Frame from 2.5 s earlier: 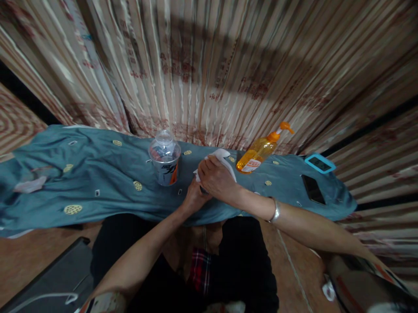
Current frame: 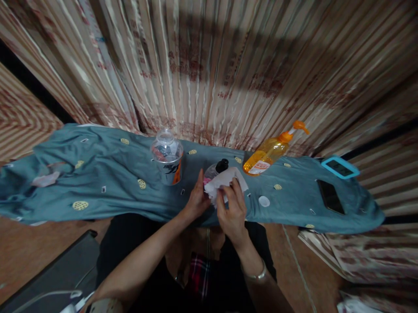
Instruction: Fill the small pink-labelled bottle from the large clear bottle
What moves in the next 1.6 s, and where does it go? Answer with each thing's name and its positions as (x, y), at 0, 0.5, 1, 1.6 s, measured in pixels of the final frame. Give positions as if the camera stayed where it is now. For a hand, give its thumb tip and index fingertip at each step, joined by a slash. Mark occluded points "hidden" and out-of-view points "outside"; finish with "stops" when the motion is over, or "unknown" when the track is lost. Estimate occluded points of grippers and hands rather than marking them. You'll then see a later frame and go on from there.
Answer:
small pink-labelled bottle with black top: (214, 177) (223, 183) (223, 185) (224, 179)
white tissue: (225, 182) (220, 160) (219, 207) (226, 183)
left hand: (215, 198)/(204, 170) (215, 200)/(212, 179) (215, 199)/(214, 181) (208, 199)/(215, 188)
right hand: (219, 195)/(220, 185) (217, 175)/(229, 162) (222, 190)/(224, 183) (221, 187)/(240, 169)

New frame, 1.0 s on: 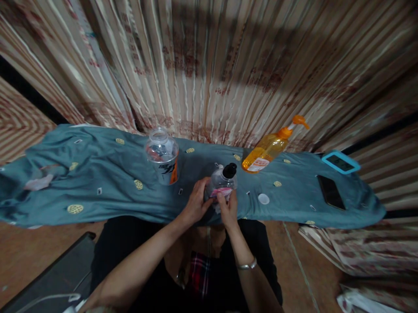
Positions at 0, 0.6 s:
white tissue: (217, 206) (223, 182)
right hand: (220, 189)/(222, 182) (218, 186)/(237, 167)

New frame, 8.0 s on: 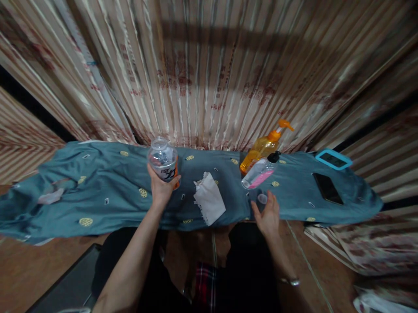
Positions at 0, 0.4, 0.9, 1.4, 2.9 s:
large clear bottle with orange label: (164, 163) (175, 172) (188, 178) (193, 180) (190, 175)
white bottle cap: (262, 198) (255, 200) (205, 168) (203, 172) (200, 164)
left hand: (180, 176)/(154, 159) (183, 186)/(166, 171) (188, 190)/(176, 172) (191, 191)/(181, 173) (189, 187)/(176, 170)
right hand: (250, 200)/(259, 190) (244, 197)/(249, 192) (201, 177)/(198, 161) (206, 179)/(201, 173) (202, 170)/(204, 163)

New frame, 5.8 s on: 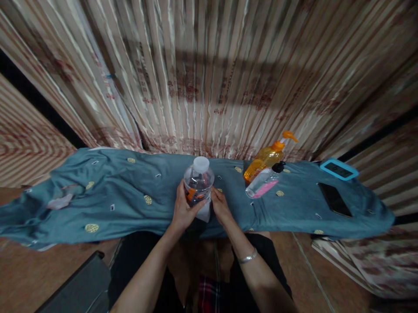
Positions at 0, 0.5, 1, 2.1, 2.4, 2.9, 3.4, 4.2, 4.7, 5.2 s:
white tissue: (205, 210) (213, 185) (219, 204) (213, 203) (211, 203) (212, 197) (213, 210) (216, 207) (205, 211) (230, 179)
large clear bottle with orange label: (198, 184) (200, 188) (200, 188) (199, 190) (200, 184) (198, 192) (201, 186) (192, 190) (185, 185) (155, 178)
white bottle cap: (201, 164) (202, 170) (202, 173) (196, 177) (195, 164) (194, 179) (195, 166) (175, 174) (153, 171) (144, 170)
left hand: (204, 199)/(186, 178) (209, 203)/(196, 185) (208, 206)/(193, 184) (209, 206)/(198, 187) (204, 199)/(190, 180) (210, 207)/(198, 189) (202, 201)/(190, 181) (200, 199)/(187, 184) (187, 189)/(174, 181) (167, 186)/(141, 174)
right hand: (205, 186)/(203, 182) (212, 169)/(209, 166) (206, 173)/(204, 170) unknown

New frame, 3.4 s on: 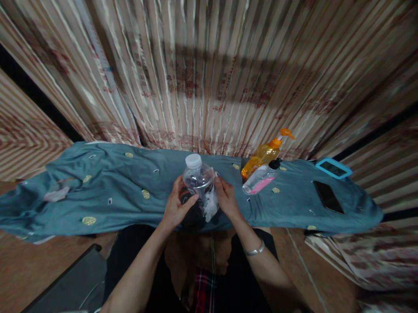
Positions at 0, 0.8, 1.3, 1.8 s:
white tissue: (210, 204) (213, 202) (203, 206) (228, 176)
large clear bottle with orange label: (199, 181) (190, 185) (183, 180) (153, 173)
white bottle cap: (193, 161) (174, 169) (151, 165) (142, 164)
left hand: (199, 195)/(188, 176) (197, 194)/(185, 179) (185, 183)/(172, 176) (165, 180)/(140, 169)
right hand: (209, 180)/(207, 176) (205, 179)/(204, 177) (201, 185)/(195, 184) (220, 166)/(224, 162)

